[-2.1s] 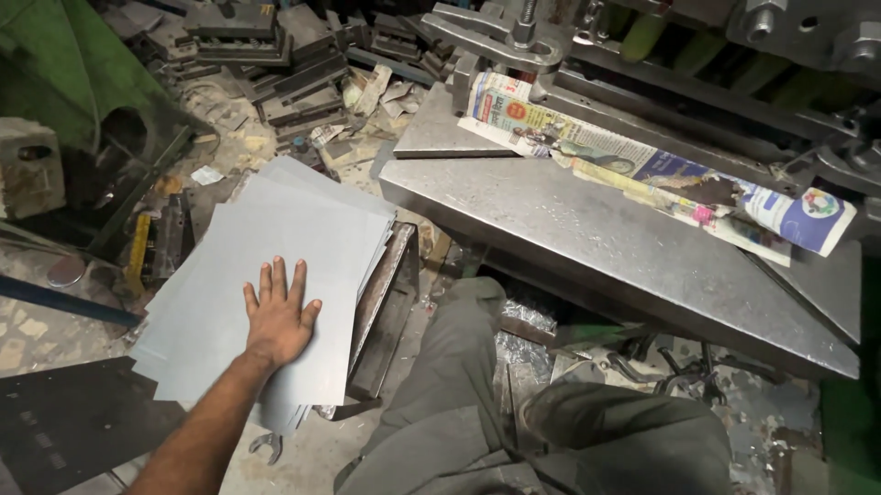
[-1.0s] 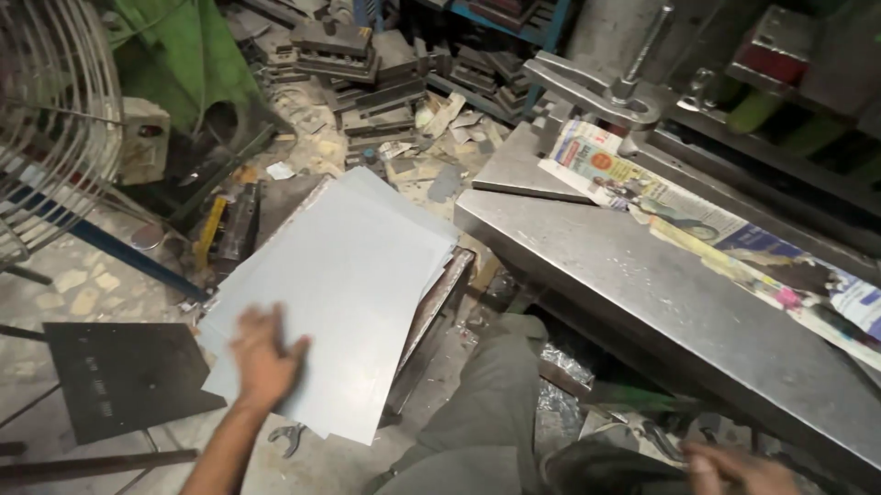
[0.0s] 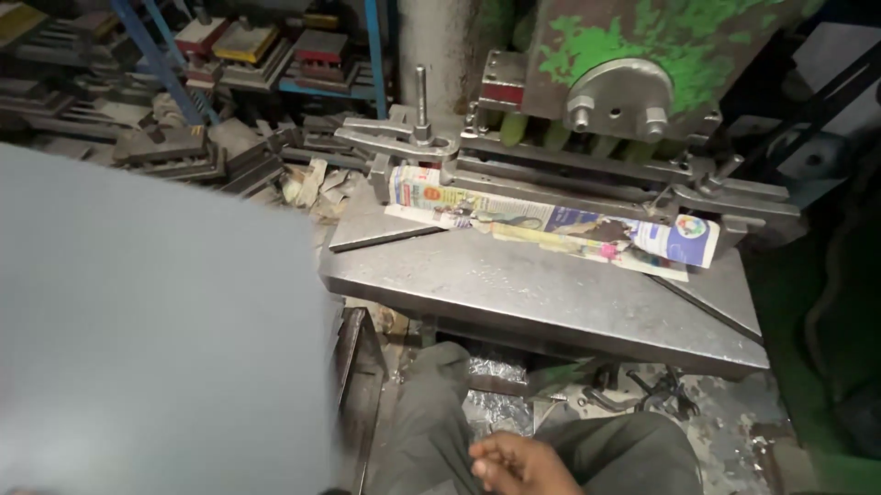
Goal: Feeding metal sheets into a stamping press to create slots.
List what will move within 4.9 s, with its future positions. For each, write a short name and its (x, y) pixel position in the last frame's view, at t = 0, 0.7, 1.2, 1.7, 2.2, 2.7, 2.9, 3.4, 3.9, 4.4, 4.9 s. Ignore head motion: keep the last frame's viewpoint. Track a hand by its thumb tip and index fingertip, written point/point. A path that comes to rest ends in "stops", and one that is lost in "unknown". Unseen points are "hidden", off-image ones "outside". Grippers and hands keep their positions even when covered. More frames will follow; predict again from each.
grey metal sheet: (151, 344) (554, 264) (549, 256) (555, 253) (449, 355) (535, 298) (538, 281) (555, 255) (565, 263) (583, 268) (490, 397)
grey metal sheet: hidden (278, 332) (278, 332) (278, 332) (278, 332) (278, 332) (278, 332) (278, 332) (278, 332) (278, 332) (247, 453)
left hand: (194, 459)/(187, 446) (473, 261)/(477, 259) (479, 232)/(484, 233) (478, 235)/(479, 226) (422, 292)/(437, 284) (443, 336)/(429, 316) (447, 310)/(461, 302) (479, 236)/(486, 248) (484, 240)/(490, 251) (247, 350)/(223, 333) outside
right hand: (487, 469)/(477, 450) (668, 314)/(651, 305) (649, 278)/(644, 273) (648, 277)/(640, 271) (578, 344)/(613, 264) (661, 321)/(641, 324) (651, 327)/(636, 329) (668, 263)/(661, 262) (667, 254)/(663, 254) (666, 306)/(654, 297) (552, 451)/(543, 439)

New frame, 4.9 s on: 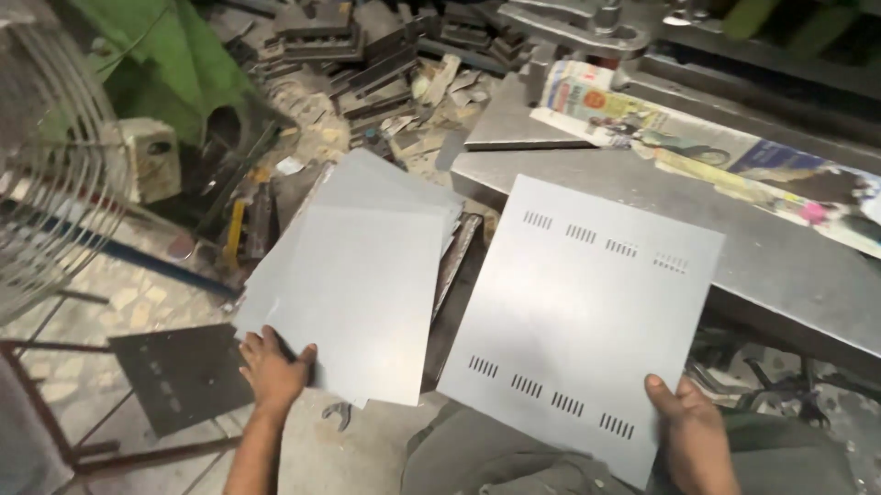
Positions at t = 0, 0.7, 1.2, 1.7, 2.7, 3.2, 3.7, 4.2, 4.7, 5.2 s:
grey metal sheet: (585, 319) (596, 309) (598, 291) stops
grey metal sheet: (355, 298) (348, 307) (338, 321) (329, 317) (319, 325) (304, 336) (306, 340) (301, 343) (319, 329) (316, 333)
left hand: (312, 350)/(268, 328) (271, 370)/(265, 364) (274, 366)/(272, 375) (299, 361)/(301, 365) (303, 373)/(282, 359) (305, 374)/(272, 357) (310, 378)/(279, 361) (306, 373)/(278, 359) (321, 380)/(277, 359) (324, 381)/(280, 360)
right hand: (650, 386)/(640, 372) (663, 381)/(662, 377) (568, 370)/(572, 341) (425, 382)/(418, 373) (412, 389)/(428, 387) (398, 384)/(401, 386) (399, 389)/(391, 391) (400, 389)/(383, 393) (417, 417)/(420, 414) (424, 414)/(424, 411)

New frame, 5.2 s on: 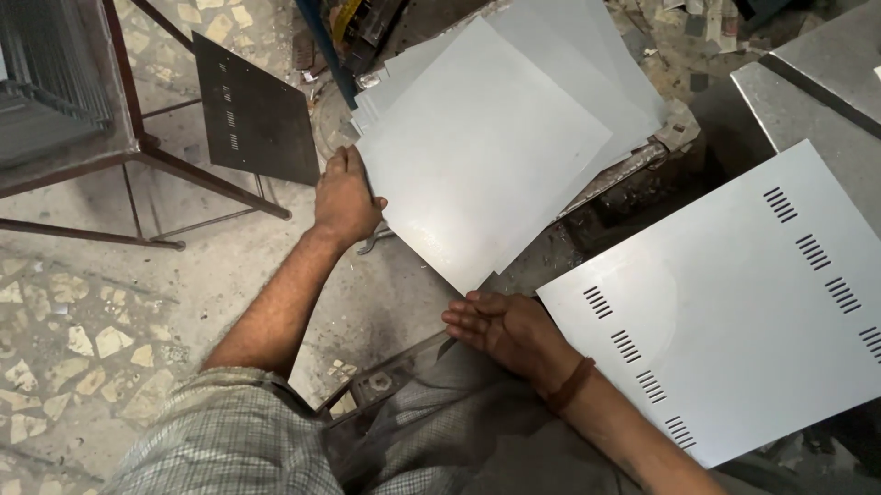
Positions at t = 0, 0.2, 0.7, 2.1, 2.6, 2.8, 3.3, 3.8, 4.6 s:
grey metal sheet: (479, 151) (481, 150) (484, 149) (536, 161) outside outside outside outside outside
left hand: (384, 203)/(350, 151) (385, 202)/(350, 150) (383, 202)/(350, 148) (365, 195)/(353, 180) (842, 230)/(844, 188) outside outside outside outside
right hand: (479, 301)/(471, 295) (479, 300)/(471, 294) (475, 295)/(465, 294) (596, 276)/(574, 271) outside/(871, 463) outside outside outside outside

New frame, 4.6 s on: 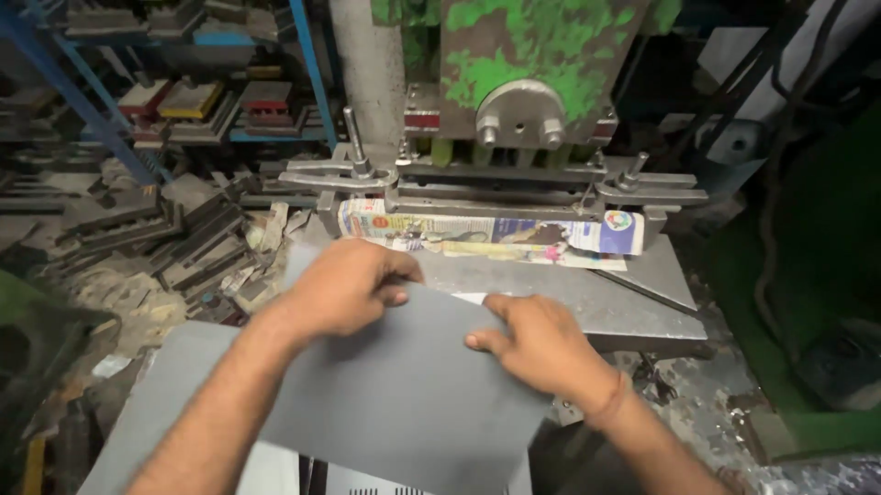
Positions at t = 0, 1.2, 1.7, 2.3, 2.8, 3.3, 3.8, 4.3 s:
grey metal sheet: (406, 385) (508, 259) (454, 372) (472, 372) stops
grey metal sheet: (172, 419) (172, 419) (217, 402) (269, 382) (506, 250) (508, 247) (507, 248) (425, 368)
left hand: (390, 297)/(412, 286) (335, 283)/(343, 265) unknown
right hand: (481, 339)/(492, 322) (596, 261)/(591, 263) (556, 410)/(553, 382) (489, 389)/(456, 404) (592, 278)/(588, 283) (588, 257)/(591, 263) (588, 267)/(583, 270) (484, 326)/(500, 272)

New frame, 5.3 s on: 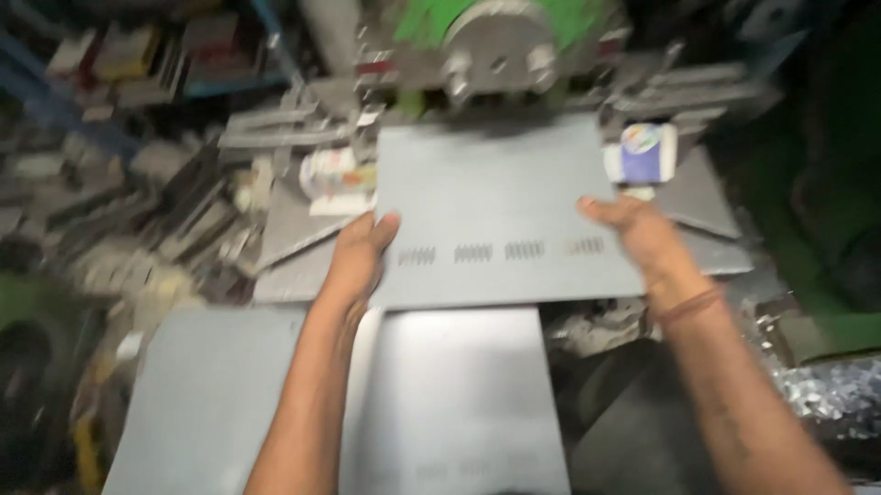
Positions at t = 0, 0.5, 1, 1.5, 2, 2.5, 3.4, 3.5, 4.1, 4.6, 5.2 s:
grey metal sheet: (498, 206) (506, 234) (462, 381) (462, 381) (462, 381) (462, 381) (462, 381) (462, 381) (462, 381) (462, 381) hidden
grey metal sheet: (207, 406) outside (122, 489) (495, 236) (521, 184) (514, 192) (513, 208) (510, 187) (503, 193) (537, 252) (428, 391)
grey metal sheet: hidden hidden hidden (224, 372) (224, 372) (224, 372) (224, 372) (224, 372) (224, 372) (218, 486) (208, 474)
left hand: (399, 216)/(403, 223) outside outside (388, 270)/(408, 265) (409, 188)/(416, 199) (407, 205)/(406, 204) (408, 231)/(417, 236) (406, 199)/(414, 202) (349, 203)/(354, 188) outside outside
right hand: (599, 201)/(594, 206) (625, 305)/(614, 286) (537, 376)/(534, 349) (613, 257)/(601, 261) (608, 182)/(604, 182) (609, 229)/(611, 247) (614, 201)/(610, 213) (609, 174)/(608, 188) (625, 171)/(630, 173) (658, 313)/(664, 336) (517, 383)/(513, 351)

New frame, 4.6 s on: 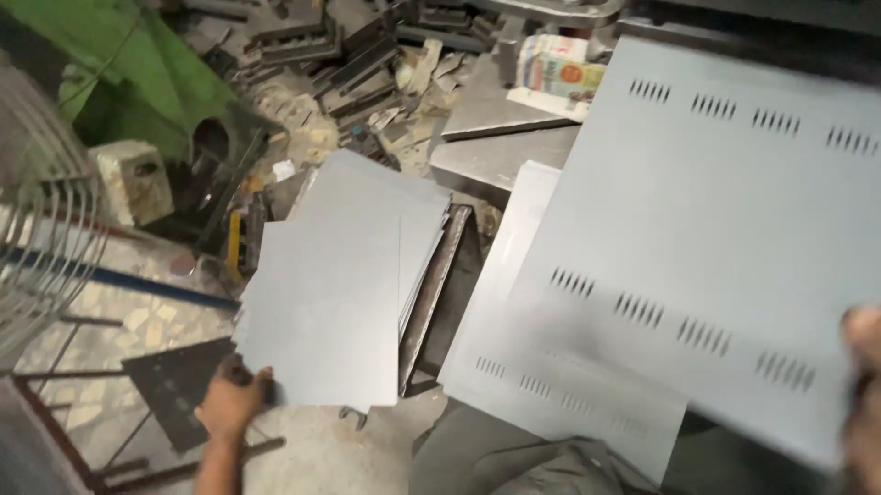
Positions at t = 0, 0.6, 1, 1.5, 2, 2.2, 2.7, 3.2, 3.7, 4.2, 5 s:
grey metal sheet: (723, 234) (588, 309) stops
grey metal sheet: (328, 309) (336, 293) (363, 335) (374, 329) (360, 335) (360, 332) (361, 329) (360, 330) (329, 352) (437, 286) outside
left hand: (270, 369)/(235, 362) (256, 297)/(222, 275) (359, 368)/(317, 344) (324, 387)/(287, 363) (303, 378)/(276, 364) (289, 372)/(277, 366) (290, 373)/(277, 369) (287, 370)/(274, 368) (250, 387)/(233, 390) (336, 352)/(331, 334) (631, 108)/(638, 103)
right hand: (840, 358)/(832, 385) (678, 346)/(692, 313) (420, 456)/(426, 420) (415, 408)/(425, 408) (412, 420)/(418, 421) (402, 408)/(406, 413) (412, 404)/(421, 409) (413, 405)/(418, 409) (401, 401)/(403, 421) (557, 372)/(543, 342) (874, 216)/(852, 223)

